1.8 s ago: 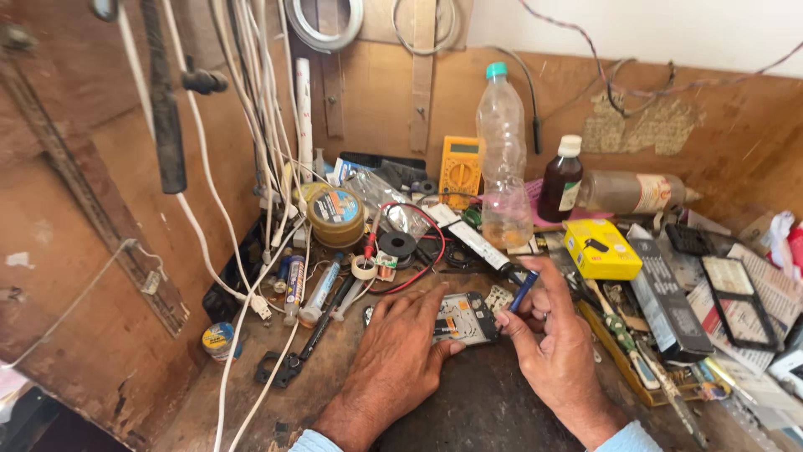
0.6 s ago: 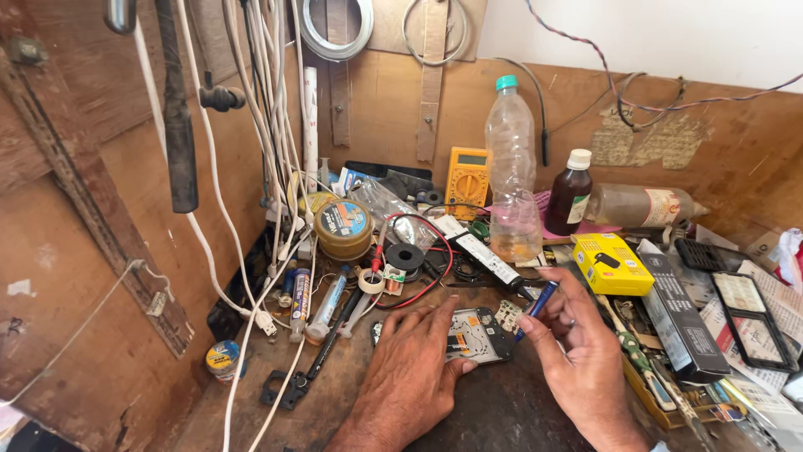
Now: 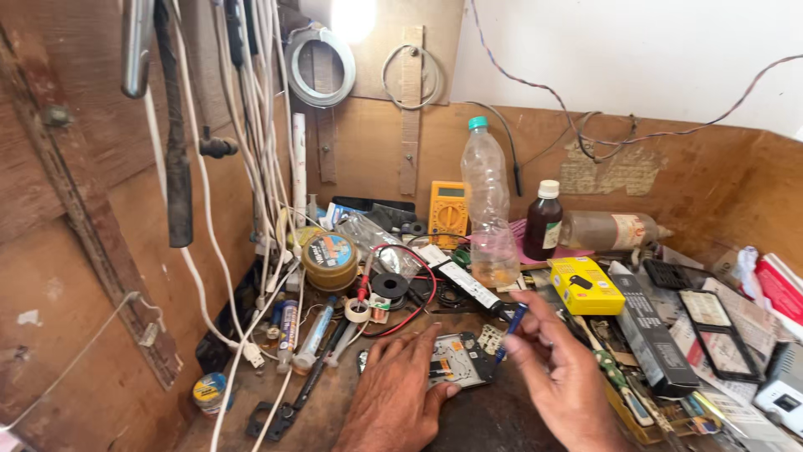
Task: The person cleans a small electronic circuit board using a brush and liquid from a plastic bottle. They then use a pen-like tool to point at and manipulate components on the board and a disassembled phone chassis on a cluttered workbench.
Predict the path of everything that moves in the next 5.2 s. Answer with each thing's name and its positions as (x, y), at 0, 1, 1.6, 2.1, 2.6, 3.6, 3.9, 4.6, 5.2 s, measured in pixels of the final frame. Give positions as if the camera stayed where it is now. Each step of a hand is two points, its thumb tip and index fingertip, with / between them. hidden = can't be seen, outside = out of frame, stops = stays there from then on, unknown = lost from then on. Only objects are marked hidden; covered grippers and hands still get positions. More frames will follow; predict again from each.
blue precision screwdriver: (512, 329) (514, 322) (573, 315) (538, 335) (527, 334) (539, 334) (558, 335) (546, 335) (613, 343)
left hand: (450, 390)/(430, 322) (449, 392)/(428, 326) (447, 389)/(427, 326) (451, 392)/(432, 328) (445, 387)/(432, 331) (413, 326)/(415, 315) (433, 296)/(435, 296) (416, 297)/(419, 290) (522, 303)/(500, 267)
right hand: (506, 344)/(515, 293) (497, 345)/(522, 291) (569, 323)/(599, 278) (530, 348)/(546, 311) (515, 350)/(521, 329) (533, 348)/(538, 328) (546, 346)/(555, 333) (536, 347)/(540, 335) (595, 347)/(601, 339)

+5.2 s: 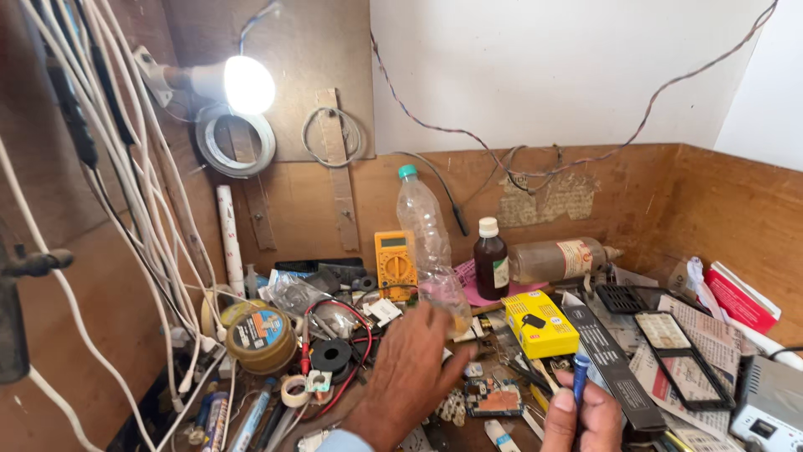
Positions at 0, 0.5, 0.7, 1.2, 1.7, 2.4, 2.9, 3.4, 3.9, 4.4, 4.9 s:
blue precision screwdriver: (578, 382) (558, 384) (554, 387) (549, 389) (545, 391) (548, 389) (548, 392) (549, 387) (567, 404) outside (681, 422)
clear plastic bottle with teal cap: (428, 250) (431, 239) (408, 220) (337, 235) (330, 241) (334, 232) (353, 225) (357, 229) (357, 236) stops
left hand: (474, 354)/(447, 318) (466, 296)/(416, 277) (447, 289)/(392, 258) (386, 282)/(333, 276) (382, 292)/(313, 265) (376, 263)/(312, 247) (392, 273)/(321, 251) (401, 286)/(333, 261) (459, 420)/(446, 369) outside/(475, 412) outside/(473, 415)
right hand: (560, 390)/(567, 379) (540, 370)/(543, 365) (536, 376)/(541, 368) (533, 384)/(550, 378) (532, 383)/(546, 378) (535, 379)/(549, 376) (530, 386)/(544, 380) (530, 378)/(540, 385) (541, 401)/(550, 409) outside (645, 425)/(689, 420)

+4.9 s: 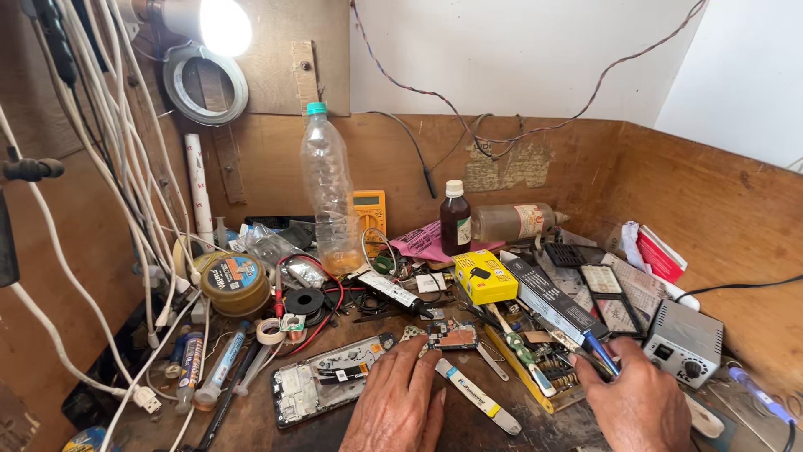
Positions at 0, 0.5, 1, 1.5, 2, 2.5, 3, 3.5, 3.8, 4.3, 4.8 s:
blue precision screwdriver: (604, 357) (549, 368) (534, 354) stops
left hand: (436, 397)/(433, 353) (433, 398)/(433, 355) (431, 402)/(432, 364) (433, 315)/(438, 307) (418, 294)/(416, 287) (427, 303)/(432, 297) (437, 291)/(440, 289) (398, 317)/(399, 312) (386, 311)/(389, 297) (387, 276)/(388, 277) (408, 314)/(399, 297)
right hand: (576, 361)/(610, 356) (521, 379)/(552, 370) (520, 361)/(543, 347) (521, 363)/(537, 355) (518, 361)/(538, 356) (522, 357)/(541, 353) (522, 364)/(540, 359) (522, 365)/(540, 355) (524, 364)/(539, 355) (524, 363)/(539, 353) (527, 353)/(544, 350)

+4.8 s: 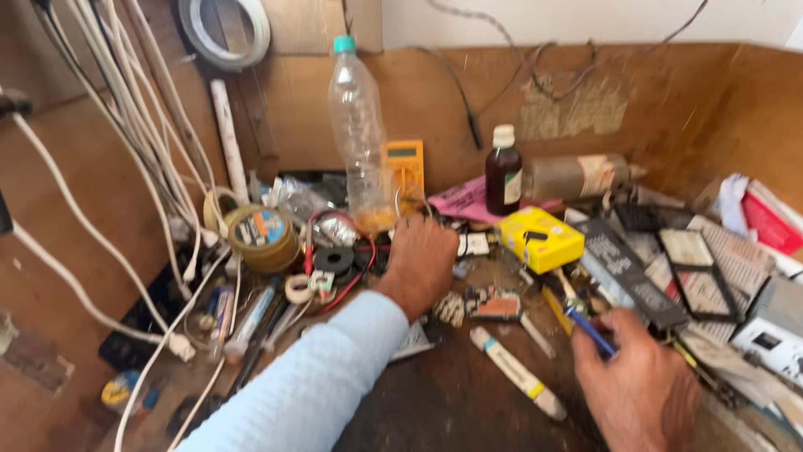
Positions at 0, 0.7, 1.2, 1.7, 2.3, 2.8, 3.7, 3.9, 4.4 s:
blue precision screwdriver: (593, 334) (587, 334) (595, 326) (614, 302) (498, 279) (489, 284) (476, 289) stops
left hand: (448, 276)/(438, 258) (420, 230)/(420, 225) (414, 359)/(385, 301) (421, 360)/(393, 306) (422, 363)/(389, 305) (428, 382)/(404, 314) stops
right hand: (583, 327)/(604, 324) (576, 339)/(594, 330) (581, 328)/(599, 322) (601, 292)/(607, 294) (501, 265)/(493, 266) (483, 286)/(500, 236) (469, 289)/(486, 242) stops

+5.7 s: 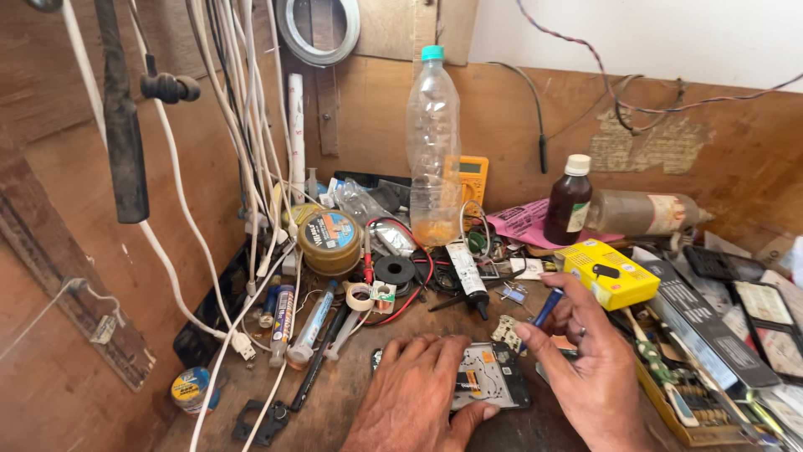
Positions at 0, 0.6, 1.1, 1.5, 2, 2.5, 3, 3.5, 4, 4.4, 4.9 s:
blue precision screwdriver: (541, 318) (539, 311) (537, 310) (540, 308) (533, 311) (531, 299) (540, 306) (539, 300) (526, 300) (520, 301) (517, 299)
left hand: (481, 418)/(458, 344) (482, 409)/(457, 342) (488, 403)/(459, 338) (485, 402)/(457, 336) (486, 401)/(457, 339) (486, 404)/(456, 332) (481, 405)/(456, 337) (483, 408)/(457, 338) stops
right hand: (523, 332)/(544, 276) (537, 314)/(542, 262) (520, 302)/(534, 261) (530, 295)/(540, 260) (535, 298)/(536, 260) (517, 305)/(527, 258) (531, 318)/(556, 249) (529, 310)/(558, 248) (516, 310)/(546, 250) (503, 312)/(533, 258) (495, 314)/(524, 255)

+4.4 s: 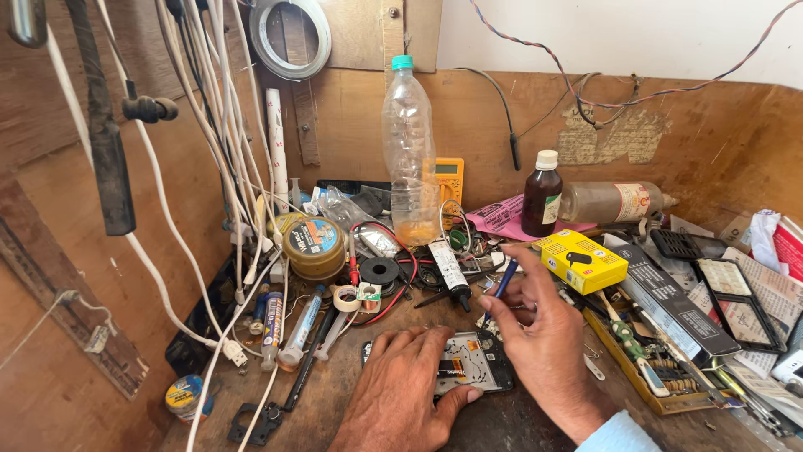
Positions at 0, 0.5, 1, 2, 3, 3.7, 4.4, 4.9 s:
blue precision screwdriver: (499, 291) (497, 290) (499, 290) (490, 280) (491, 285) (513, 277) (493, 315) (491, 317)
right hand: (485, 304)/(508, 250) (477, 306)/(499, 247) (485, 298)/(501, 251) (483, 281)/(489, 237) (492, 281)/(488, 234) (514, 280)/(527, 222) (482, 329)/(482, 308) (491, 328)/(479, 299)

